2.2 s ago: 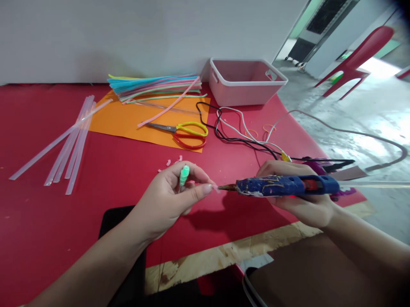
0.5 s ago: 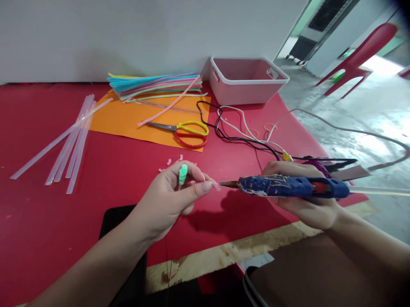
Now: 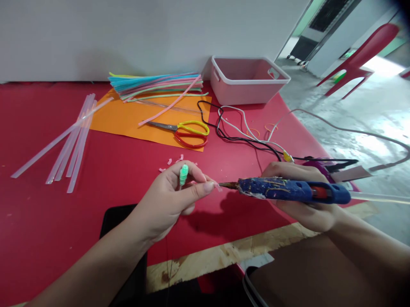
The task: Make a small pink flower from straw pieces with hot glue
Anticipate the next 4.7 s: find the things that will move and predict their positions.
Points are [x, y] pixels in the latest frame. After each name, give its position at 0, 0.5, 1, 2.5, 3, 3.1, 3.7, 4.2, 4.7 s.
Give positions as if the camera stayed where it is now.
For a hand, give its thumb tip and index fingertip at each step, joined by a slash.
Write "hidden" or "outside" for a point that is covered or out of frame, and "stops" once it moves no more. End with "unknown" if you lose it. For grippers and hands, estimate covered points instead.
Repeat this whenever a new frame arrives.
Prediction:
blue hot glue gun: [287, 189] [292, 199] [293, 209] [277, 219] [257, 193] [244, 178] [233, 178] stops
green-tipped wire flower stem: [184, 175] [184, 175] [185, 175] [181, 174] [174, 171] [175, 171] [193, 182] [196, 186] [198, 189]
small pink petal piece: [217, 186] [217, 187] [215, 185] [211, 183] [208, 185] [211, 189] [230, 204] [233, 213] [235, 221]
left hand: [216, 183]/[200, 184] [217, 185]/[201, 183] [217, 182]/[196, 184] [211, 182]/[188, 183] [207, 181]/[180, 184] [209, 185]/[181, 187] [229, 197]/[204, 196] [236, 205]/[208, 200] [238, 212]/[210, 204]
right hand: [273, 197]/[264, 193] [271, 201]/[266, 192] [275, 208]/[266, 195] [274, 198]/[261, 191] [262, 189]/[253, 176] [263, 185]/[248, 169] [240, 206]/[233, 200] [232, 215]/[231, 205] [234, 220]/[234, 217]

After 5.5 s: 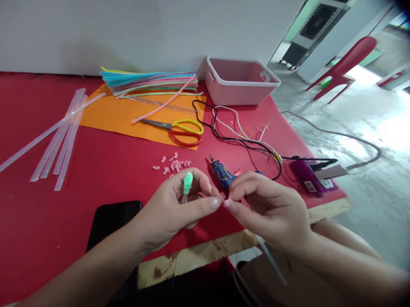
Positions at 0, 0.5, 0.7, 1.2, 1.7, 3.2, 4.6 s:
green-tipped wire flower stem: [188, 182] [191, 183] [191, 183] [191, 183] [204, 179] [222, 197] [226, 202]
small pink petal piece: [227, 203] [226, 203] [225, 203] [226, 203] [233, 189] [231, 191] [234, 200]
left hand: [225, 201]/[207, 192] [225, 205]/[212, 195] [226, 205]/[212, 197] [224, 204]/[207, 194] [209, 182]/[218, 180] [224, 201]/[215, 202] [229, 204]/[224, 205]
right hand: [227, 203]/[230, 205] [229, 205]/[230, 208] [228, 206]/[231, 207] [229, 209]/[231, 209] [236, 190]/[237, 193] [233, 194]/[233, 190] [239, 204]/[237, 209]

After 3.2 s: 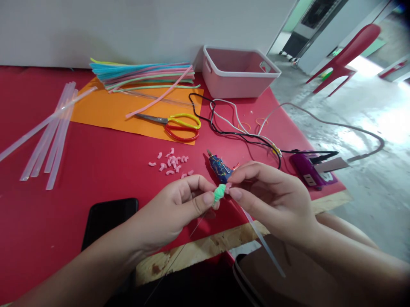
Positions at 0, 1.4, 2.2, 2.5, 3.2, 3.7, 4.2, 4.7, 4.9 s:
green-tipped wire flower stem: [219, 193] [223, 198] [217, 199] [216, 200] [212, 198] [216, 201] [220, 202] [219, 204] [218, 205]
small pink petal piece: [228, 187] [231, 195] [226, 196] [226, 196] [222, 197] [226, 199] hidden hidden hidden
left hand: [221, 197]/[212, 198] [226, 200]/[221, 201] [219, 202]/[219, 202] [217, 205]/[219, 203] [213, 203]/[215, 201] [218, 204]/[218, 204] [220, 207]/[220, 205] [219, 207]/[219, 207] [219, 210]/[218, 210]
right hand: [230, 189]/[230, 186] [236, 199]/[235, 205] [229, 201]/[230, 202] [228, 202]/[231, 204] [230, 203]/[229, 198] [230, 200]/[227, 205] [235, 197]/[231, 206] [235, 199]/[232, 206] [233, 203]/[229, 208]

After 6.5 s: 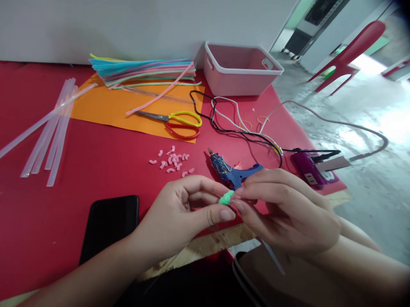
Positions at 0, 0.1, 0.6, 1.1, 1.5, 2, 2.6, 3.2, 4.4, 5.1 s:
blue hot glue gun: [225, 171] [225, 171] [225, 171] [225, 171] [225, 171] [227, 172] [286, 181] [286, 181] [291, 179] [241, 158]
green-tipped wire flower stem: [226, 198] [227, 199] [226, 198] [225, 201] [222, 190] [202, 166] [202, 167] [206, 169] [208, 170] [214, 175]
small pink petal piece: [235, 196] [236, 197] [235, 194] [227, 189] [222, 186] [200, 157] [201, 158] [208, 159] [210, 160] [216, 165]
left hand: [240, 213]/[231, 198] [242, 216]/[233, 202] [242, 216]/[227, 203] [242, 221]/[226, 207] [232, 195]/[224, 195] [207, 174]/[207, 172] [208, 177]/[203, 173] [210, 178]/[205, 171] [209, 180]/[207, 172] [217, 186]/[215, 178]
right hand: [237, 197]/[237, 200] [238, 199]/[238, 199] [237, 197]/[236, 200] [239, 202]/[231, 205] [268, 177]/[266, 194] [251, 184]/[233, 167] [264, 187]/[263, 185] [265, 184]/[268, 184] [269, 184]/[274, 185] [249, 172]/[241, 155]

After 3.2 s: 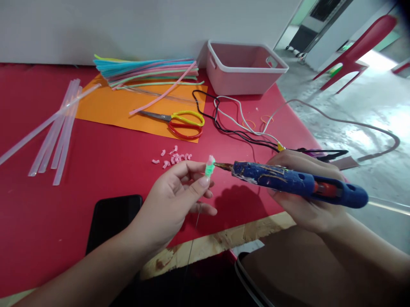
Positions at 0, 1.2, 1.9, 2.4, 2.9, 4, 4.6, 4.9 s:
blue hot glue gun: [292, 182] [297, 180] [244, 158] [232, 158] stops
green-tipped wire flower stem: [209, 169] [212, 170] [217, 175] [229, 209] [226, 205] [214, 178] [200, 169] [200, 172]
small pink petal piece: [211, 159] [213, 160] [219, 165] [233, 202] [230, 198] [215, 168] [196, 161] [197, 162]
small pink petal piece: hidden hidden hidden hidden hidden [227, 157] [216, 187] [214, 187]
left hand: [213, 179]/[208, 171] [212, 181]/[210, 172] [220, 186]/[219, 178] [233, 220]/[229, 214] [230, 217]/[227, 210] [219, 191]/[214, 185] [213, 181]/[212, 173] [219, 188]/[216, 176]
right hand: [269, 185]/[273, 184] [274, 185]/[278, 186] [252, 172]/[245, 155] [220, 158]/[216, 157] [185, 157]/[185, 155] [231, 158]/[227, 147] [222, 188]/[217, 189] [219, 190]/[214, 188]

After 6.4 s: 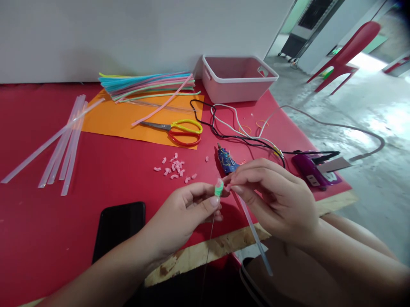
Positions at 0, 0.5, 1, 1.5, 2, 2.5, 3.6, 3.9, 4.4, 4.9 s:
green-tipped wire flower stem: [218, 190] [221, 195] [222, 195] [222, 196] [224, 198] [218, 199] [225, 205] [227, 208] [230, 213] [223, 200]
small pink petal piece: [219, 182] [223, 186] [224, 187] [225, 186] [226, 189] [223, 191] [230, 206] [232, 211] [234, 217] [229, 200]
small pink petal piece: [229, 187] [227, 189] [228, 189] [229, 187] [229, 189] [226, 192] [233, 206] [235, 210] [238, 217] [232, 198]
left hand: [228, 199]/[225, 195] [229, 203]/[226, 203] [230, 205]/[225, 207] [227, 203]/[223, 205] [232, 206]/[229, 208] [220, 202]/[228, 207] [225, 211]/[232, 216] [225, 215]/[229, 221] [227, 215]/[233, 219] [225, 208]/[230, 207]
right hand: [239, 187]/[232, 188] [238, 189]/[231, 192] [238, 190]/[230, 190] [234, 192]/[231, 179] [236, 194]/[234, 193] [231, 196]/[231, 196] [234, 208]/[234, 210] [236, 205]/[239, 215] [238, 206]/[237, 210] [248, 167]/[262, 194]

